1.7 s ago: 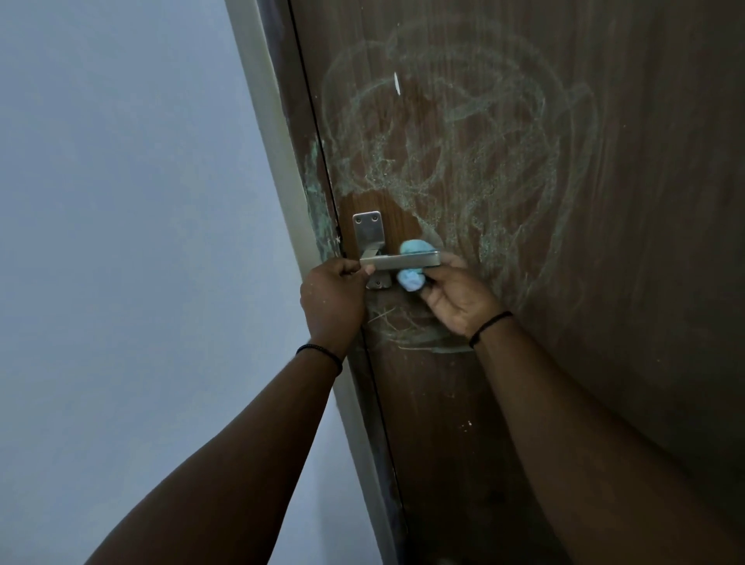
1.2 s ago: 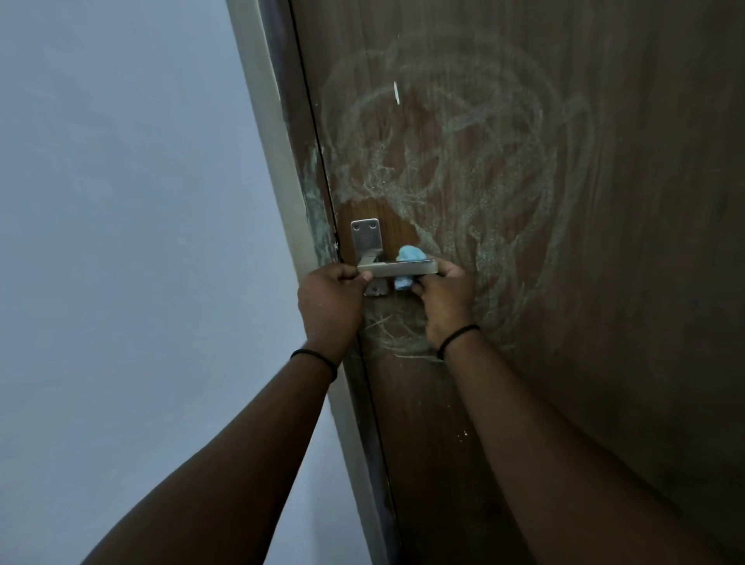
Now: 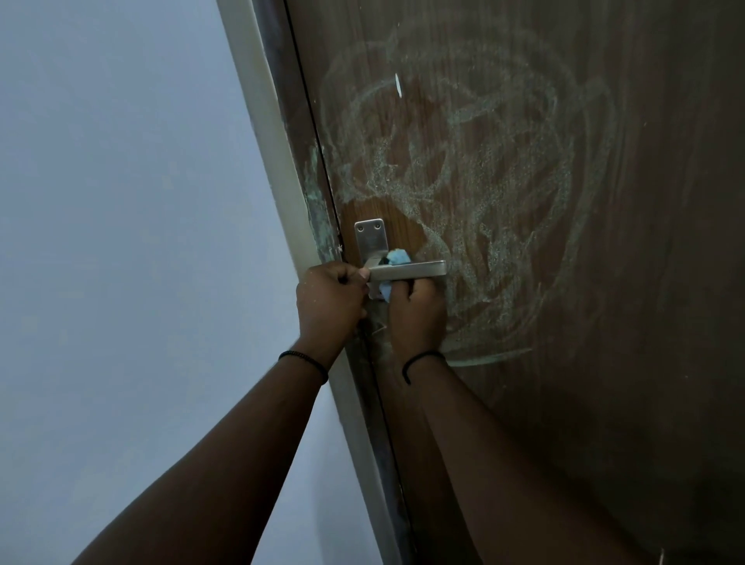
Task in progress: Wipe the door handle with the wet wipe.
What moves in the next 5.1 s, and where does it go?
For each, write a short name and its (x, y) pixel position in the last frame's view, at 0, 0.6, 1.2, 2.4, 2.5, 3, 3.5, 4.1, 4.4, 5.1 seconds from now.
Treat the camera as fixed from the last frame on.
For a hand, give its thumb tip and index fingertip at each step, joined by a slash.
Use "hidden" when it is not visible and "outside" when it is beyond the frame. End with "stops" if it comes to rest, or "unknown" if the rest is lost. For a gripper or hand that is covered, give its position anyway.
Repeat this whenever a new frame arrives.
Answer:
light blue wet wipe: (393, 270) (385, 309) (365, 287) (365, 280) (373, 296) (360, 249) (373, 295) (372, 297) (415, 287) (414, 286)
left hand: (362, 265)/(366, 286) (363, 287)/(370, 294) (357, 289)/(355, 279) (362, 291)/(359, 279) (370, 305)/(364, 295) (351, 254)/(363, 250) (373, 309)/(375, 302) (375, 304)/(373, 305) (420, 293)/(420, 287) (357, 284)/(358, 281)
right hand: (401, 274)/(396, 285) (387, 299)/(387, 294) (404, 268)/(390, 265) (392, 266)/(396, 267) (393, 265)/(396, 268) (395, 266)/(399, 267) (390, 265)/(392, 265) (391, 263)/(394, 264) (406, 259)/(400, 256) (408, 286)/(417, 282)

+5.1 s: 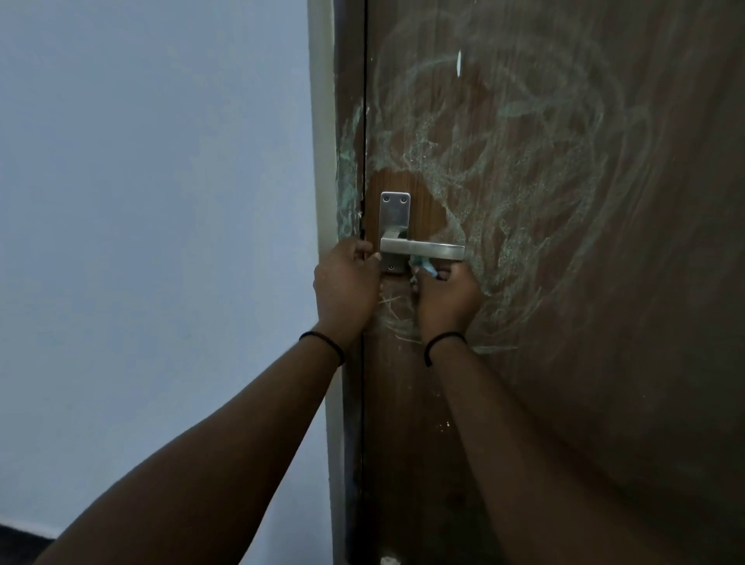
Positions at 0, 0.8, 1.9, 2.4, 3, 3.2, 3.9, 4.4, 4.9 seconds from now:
light blue wet wipe: (424, 267) (409, 270) (390, 193) (388, 199) (412, 225) (406, 217) (395, 198) (395, 195) (408, 201)
left hand: (373, 254)/(373, 250) (396, 245)/(392, 223) (395, 240)/(397, 235) (396, 242)/(399, 238) (396, 248)/(363, 217) (394, 249)/(365, 219) (396, 245)/(386, 245) (390, 246)/(388, 243) (386, 232)/(386, 237)
right hand: (419, 266)/(428, 264) (410, 273)/(406, 269) (402, 192)/(392, 184) (400, 195)/(390, 191) (413, 227)/(417, 229) (414, 211)/(409, 217) (408, 199)/(400, 198) (402, 192)/(401, 195) (407, 202)/(404, 193)

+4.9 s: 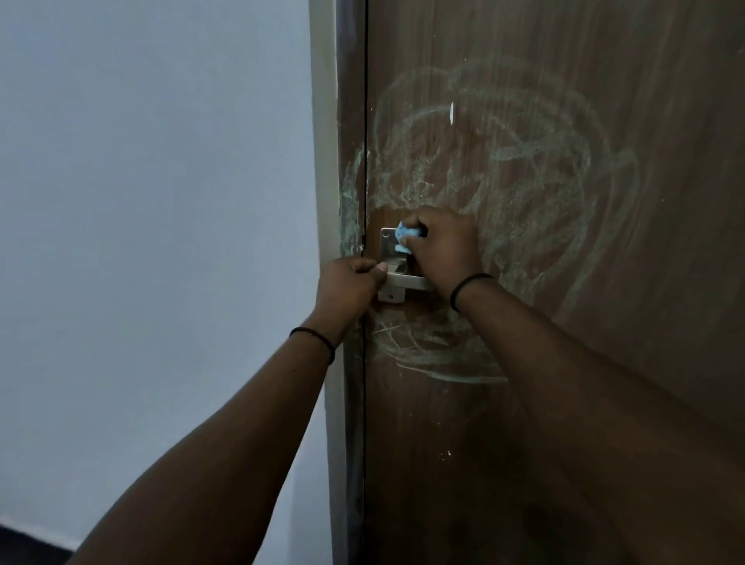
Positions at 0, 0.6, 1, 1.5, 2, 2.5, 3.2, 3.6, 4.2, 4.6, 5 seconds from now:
light blue wet wipe: (406, 237) (411, 259) (401, 257) (399, 243) (401, 261) (420, 269) (454, 268) (444, 291) (410, 291) (453, 293) (452, 282)
left hand: (385, 265)/(386, 269) (382, 253)/(387, 261) (386, 259)/(380, 254) (383, 263)/(382, 262) (379, 269)/(385, 294) (381, 265)/(383, 276) (380, 270)/(380, 281) (379, 272)/(382, 265) (378, 273)/(383, 273) (383, 275)/(384, 276) (351, 262)/(381, 279)
right hand: (405, 237)/(402, 229) (412, 253)/(409, 256) (410, 251)/(409, 252) (406, 238)/(403, 239) (410, 259)/(403, 263) (428, 272)/(425, 265) (467, 265)/(451, 258) (447, 297)/(449, 286) (409, 295)/(409, 282) (450, 299)/(454, 290) (458, 293)/(461, 278)

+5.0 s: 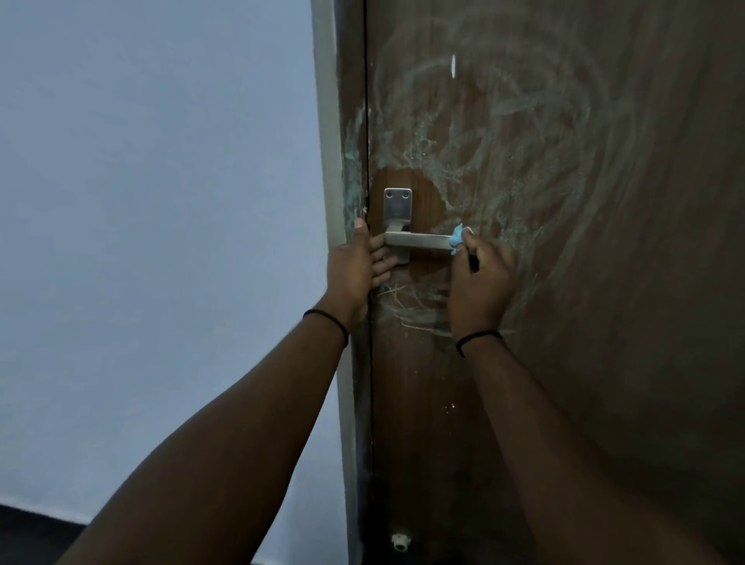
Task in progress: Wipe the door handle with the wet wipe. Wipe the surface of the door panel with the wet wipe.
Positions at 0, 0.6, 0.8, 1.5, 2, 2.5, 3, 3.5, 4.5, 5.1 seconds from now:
light blue wet wipe: (458, 238) (424, 234) (417, 233) (359, 247) (408, 255) (419, 277) (418, 275) (432, 293) (383, 64) (389, 161)
left hand: (360, 221)/(388, 239) (349, 221)/(386, 237) (347, 223)/(388, 236) (378, 303)/(390, 309) (367, 310)/(379, 316) (363, 313)/(376, 317) (358, 286)/(367, 291) (374, 322)/(377, 327) (392, 170)/(383, 125) (392, 235)/(391, 211)
right hand: (465, 248)/(466, 234) (427, 245)/(427, 239) (420, 242)/(419, 239) (368, 249)/(368, 253) (416, 262)/(418, 259) (423, 288)/(427, 281) (428, 278)/(423, 275) (437, 294)/(439, 282) (393, 74)/(387, 68) (409, 178)/(393, 164)

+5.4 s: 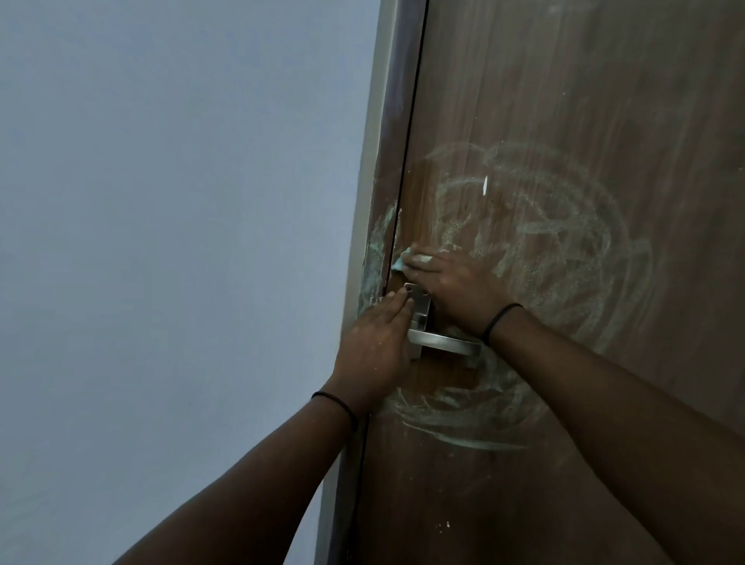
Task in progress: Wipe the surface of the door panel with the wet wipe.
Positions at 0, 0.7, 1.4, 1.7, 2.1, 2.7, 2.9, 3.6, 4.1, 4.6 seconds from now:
light blue wet wipe: (407, 261) (419, 260) (443, 243) (452, 257) (443, 246) (440, 176) (403, 223) (474, 162) (408, 178) (504, 177)
left hand: (402, 333)/(409, 300) (398, 343)/(411, 307) (420, 318)/(421, 282) (418, 316)/(421, 283) (416, 317)/(422, 288) (414, 318)/(421, 295) (407, 319)/(421, 287) (428, 286)/(421, 250) (423, 285)/(421, 251) (426, 278)/(422, 243)
right hand: (429, 281)/(409, 265) (434, 290)/(422, 256) (444, 266)/(442, 260) (457, 272)/(462, 270) (442, 296)/(429, 260) (425, 225)/(421, 185) (411, 256)/(393, 224) (461, 202)/(462, 160) (408, 219)/(396, 181) (490, 221)/(493, 176)

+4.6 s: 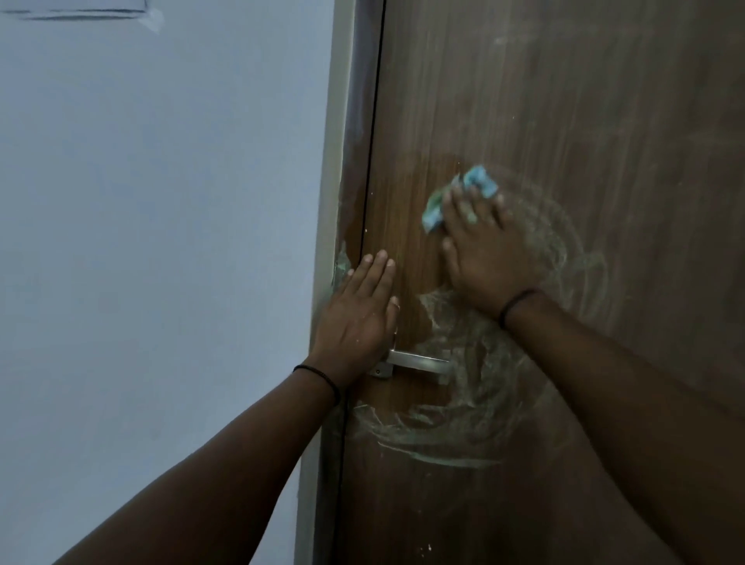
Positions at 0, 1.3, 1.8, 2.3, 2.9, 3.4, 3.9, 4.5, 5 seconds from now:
light blue wet wipe: (460, 197) (433, 279) (468, 270) (486, 238) (545, 244) (486, 338) (506, 333) (592, 238) (583, 254)
left hand: (391, 297)/(386, 263) (411, 238)/(413, 202) (422, 234)/(416, 196) (423, 238)/(420, 194) (423, 237)/(421, 195) (411, 270)/(411, 229) (412, 285)/(408, 245) (416, 297)/(410, 257) (413, 302)/(408, 262)
right hand: (450, 239)/(451, 197) (434, 320)/(425, 280) (468, 314)/(459, 272) (480, 282)/(481, 241) (521, 283)/(541, 242) (490, 379)/(479, 338) (503, 371)/(502, 329) (555, 271)/(584, 234) (553, 288)/(577, 250)

